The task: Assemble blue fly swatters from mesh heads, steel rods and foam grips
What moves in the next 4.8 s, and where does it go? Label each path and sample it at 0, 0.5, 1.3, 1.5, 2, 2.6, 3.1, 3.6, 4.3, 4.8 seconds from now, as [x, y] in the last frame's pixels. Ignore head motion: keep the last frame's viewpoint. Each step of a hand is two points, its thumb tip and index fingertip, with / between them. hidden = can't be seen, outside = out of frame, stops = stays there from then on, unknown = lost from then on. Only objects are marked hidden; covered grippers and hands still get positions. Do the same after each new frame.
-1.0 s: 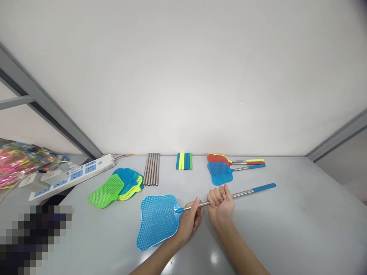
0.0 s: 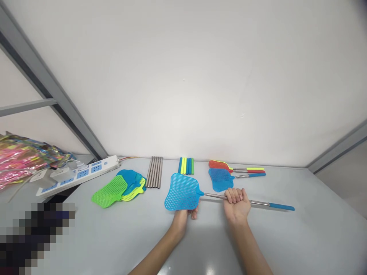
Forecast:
blue fly swatter with steel rod: [204, 194] [208, 197] [210, 199] [210, 200] [211, 201] [205, 186] [209, 189] [204, 185] [206, 184] [209, 188]
left hand: [194, 198]/[197, 205] [175, 182]/[188, 187] [188, 192]/[195, 193] [187, 191]/[195, 193] [189, 196]/[195, 194] [191, 194]/[189, 186] [197, 202]/[196, 197] [194, 198]/[194, 195] [190, 193]/[186, 185] [193, 194]/[190, 186]
right hand: [242, 188]/[242, 200] [242, 185]/[244, 197] [244, 185]/[246, 196] [243, 185]/[245, 196] [248, 185]/[248, 195] [239, 152]/[240, 166] [235, 147]/[238, 163] [220, 150]/[222, 163] [246, 149]/[245, 155] [272, 154]/[271, 158]

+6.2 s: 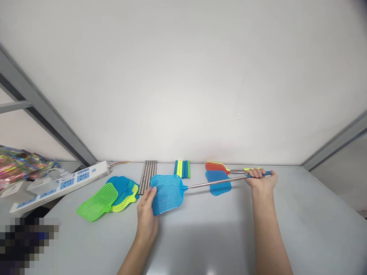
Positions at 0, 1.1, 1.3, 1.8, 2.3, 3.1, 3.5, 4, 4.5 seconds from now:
blue fly swatter with steel rod: [189, 188] [191, 203] [194, 209] [195, 217] [198, 223] [192, 217] [187, 211] [188, 210] [195, 186]
left hand: [156, 188]/[155, 183] [187, 206]/[190, 203] [191, 210]/[194, 214] [195, 218]/[194, 231] [201, 225]/[198, 239] [196, 216]/[192, 231] [191, 210]/[189, 221] [192, 210]/[191, 215] [210, 237]/[216, 233]
right hand: [270, 170]/[266, 175] [267, 163]/[262, 169] [265, 161]/[262, 168] [262, 155]/[258, 167] [240, 153]/[237, 164] [224, 155]/[222, 167] [227, 156]/[220, 161] [227, 158]/[228, 164] [246, 160]/[248, 165]

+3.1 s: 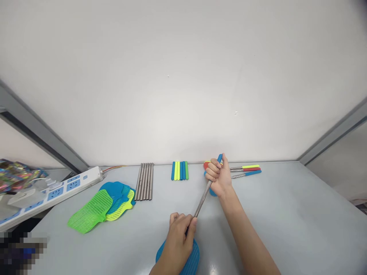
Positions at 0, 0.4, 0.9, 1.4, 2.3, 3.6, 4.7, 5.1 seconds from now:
blue fly swatter with steel rod: [192, 222] [186, 217] [187, 215] [194, 189] [172, 203] [182, 210] [184, 210] [186, 213]
left hand: [195, 221]/[192, 237] [191, 215]/[189, 226] [191, 215]/[191, 220] [211, 243]/[217, 237] [165, 203]/[170, 201] [182, 204]/[181, 223] [185, 206]/[186, 224] [187, 206]/[186, 225]
right hand: [222, 155]/[220, 168] [225, 156]/[219, 161] [225, 158]/[226, 164] [244, 159]/[246, 164] [227, 186]/[230, 193] [233, 200]/[236, 212] stops

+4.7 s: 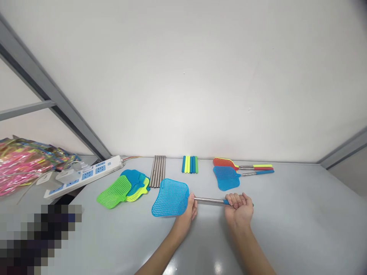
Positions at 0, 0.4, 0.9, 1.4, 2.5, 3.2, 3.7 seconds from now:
blue fly swatter with steel rod: [193, 198] [195, 201] [195, 199] [197, 201] [195, 201] [194, 202] [197, 205]
right hand: [242, 193]/[244, 207] [239, 194]/[242, 207] [237, 191]/[241, 203] [235, 192]/[240, 202] [231, 193]/[237, 202] stops

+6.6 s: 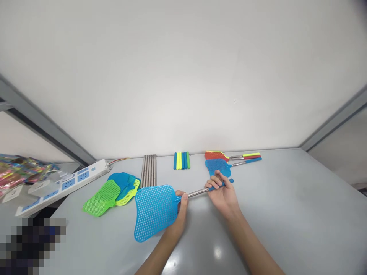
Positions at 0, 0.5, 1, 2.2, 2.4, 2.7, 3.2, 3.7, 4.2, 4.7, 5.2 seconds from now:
blue fly swatter with steel rod: [181, 199] [181, 196] [181, 196] [182, 193] [183, 194] [183, 193] [189, 184] [197, 183] [197, 183] [206, 185] [234, 175]
right hand: [220, 174]/[219, 173] [219, 175]/[218, 174] [217, 175]/[218, 175] [217, 175]/[218, 175] [218, 175]/[218, 175] [218, 176]/[219, 176] [225, 174]/[226, 173] [231, 173]/[234, 175] [228, 174]/[229, 176] [204, 182]/[206, 191] [230, 169]/[234, 180]

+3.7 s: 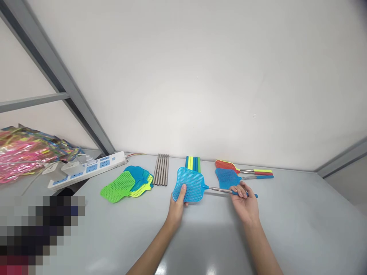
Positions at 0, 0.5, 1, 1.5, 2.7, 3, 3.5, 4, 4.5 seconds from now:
blue fly swatter with steel rod: [208, 187] [208, 187] [218, 191] [245, 186] stops
green mesh swatter head: [118, 187] [118, 187] [118, 187] [118, 187] [118, 187] [116, 186] [126, 183] [126, 183] [136, 203]
left hand: [185, 186]/[186, 193] [188, 187]/[188, 197] [199, 194]/[199, 203] [198, 194]/[200, 199] [158, 190]/[160, 181] [135, 195]/[132, 184] [131, 196]/[135, 186] [135, 193]/[136, 184] [146, 192]/[138, 181]
right hand: [244, 184]/[246, 186] [241, 184]/[242, 186] [217, 188]/[217, 197] [242, 180]/[245, 191] [251, 181]/[250, 190] [254, 181]/[252, 190] stops

